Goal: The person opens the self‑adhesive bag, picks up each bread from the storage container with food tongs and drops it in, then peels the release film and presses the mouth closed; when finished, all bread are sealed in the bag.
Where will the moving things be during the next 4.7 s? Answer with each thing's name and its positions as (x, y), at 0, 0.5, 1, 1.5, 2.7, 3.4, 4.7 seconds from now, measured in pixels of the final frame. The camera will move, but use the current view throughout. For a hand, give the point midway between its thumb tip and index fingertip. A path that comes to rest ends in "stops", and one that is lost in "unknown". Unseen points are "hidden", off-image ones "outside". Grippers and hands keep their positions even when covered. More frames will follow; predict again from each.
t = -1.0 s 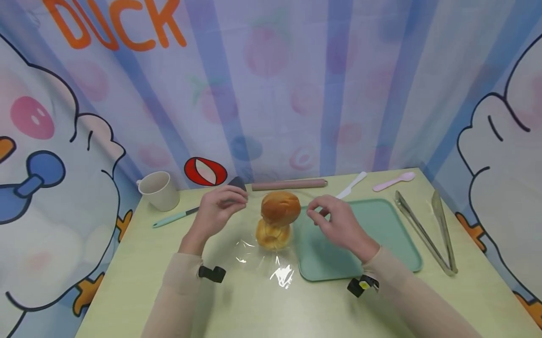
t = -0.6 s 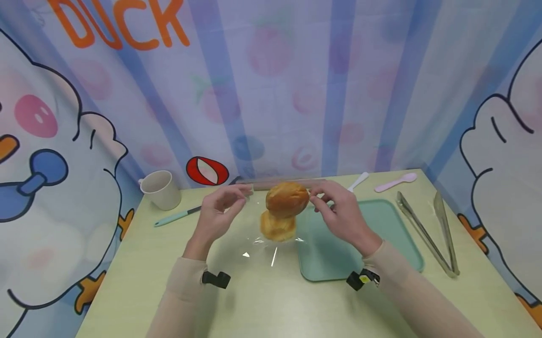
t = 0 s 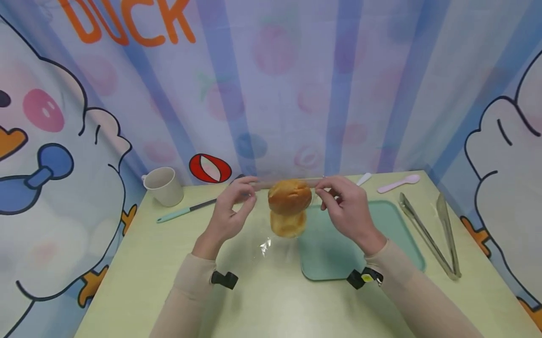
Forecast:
clear self-adhesive plastic bag: (282, 219) (287, 219) (285, 219) (285, 217) (271, 229) (272, 234) (272, 235)
round brown bun: (290, 196) (291, 223) (285, 221) (286, 221) (273, 239) (279, 248) (278, 245)
yellow ridged bread: (288, 223) (291, 245) (285, 243) (287, 242) (277, 259) stops
left hand: (254, 194) (256, 191) (250, 189) (242, 181) (230, 194) (300, 199) (301, 196)
right hand: (312, 187) (315, 185) (314, 185) (317, 176) (297, 195) stops

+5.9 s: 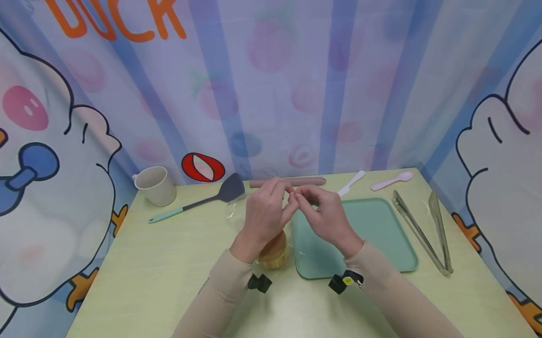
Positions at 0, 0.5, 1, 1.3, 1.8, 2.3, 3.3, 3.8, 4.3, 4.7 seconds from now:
left hand: (289, 191) (280, 185) (294, 191) (290, 189) (279, 185) (291, 190) (285, 191) (282, 190) (269, 184) (259, 181)

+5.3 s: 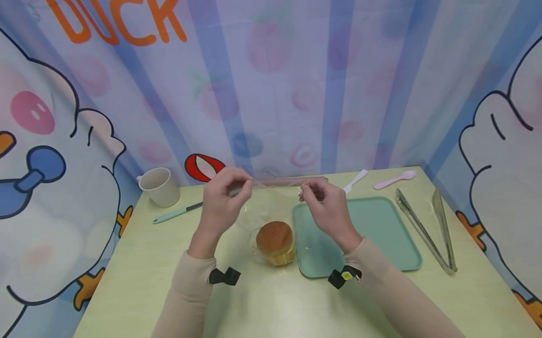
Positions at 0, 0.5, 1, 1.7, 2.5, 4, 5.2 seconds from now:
round brown bun: (274, 237) (277, 236) (278, 236) (278, 235) (279, 232) (277, 230) (269, 227)
yellow ridged bread: (278, 257) (282, 257) (283, 257) (284, 255) (283, 252) (283, 249) (274, 246)
thin release film strip: (274, 185) (266, 184) (254, 186) (237, 188) (214, 187) (200, 217) (200, 234)
left hand: (253, 181) (244, 182) (237, 184) (224, 183) (189, 180) (194, 200) (236, 196)

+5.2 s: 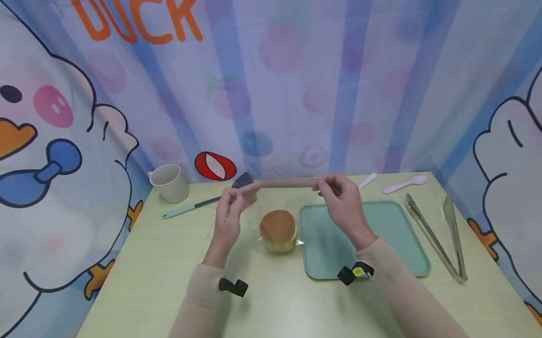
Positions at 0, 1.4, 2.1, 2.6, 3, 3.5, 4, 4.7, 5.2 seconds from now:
clear self-adhesive plastic bag: (280, 215) (275, 217) (276, 222) (276, 220) (276, 221) (271, 227) (275, 236) (268, 229) (266, 236)
round brown bun: (277, 226) (274, 225) (276, 230) (276, 227) (276, 228) (266, 234) (276, 243) (263, 234) (262, 246)
yellow ridged bread: (281, 246) (278, 246) (281, 252) (280, 248) (280, 250) (267, 256) (275, 265) (264, 255) (263, 269)
left hand: (245, 194) (240, 190) (234, 195) (241, 196) (242, 192) (247, 189) (265, 199) (251, 191) (242, 189)
right hand: (314, 182) (310, 188) (315, 193) (312, 196) (311, 189) (298, 190) (270, 203) (290, 202) (293, 197)

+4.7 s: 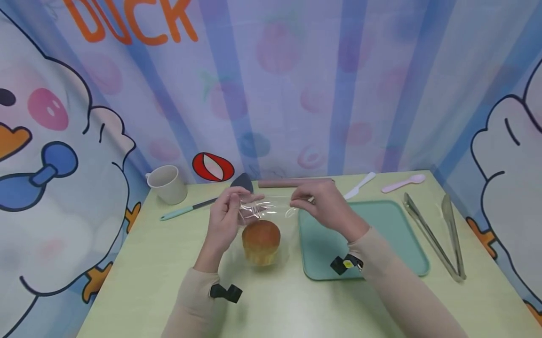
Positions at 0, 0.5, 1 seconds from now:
round brown bun: (261, 235) (260, 247) (266, 239)
yellow ridged bread: (262, 256) (262, 269) (268, 259)

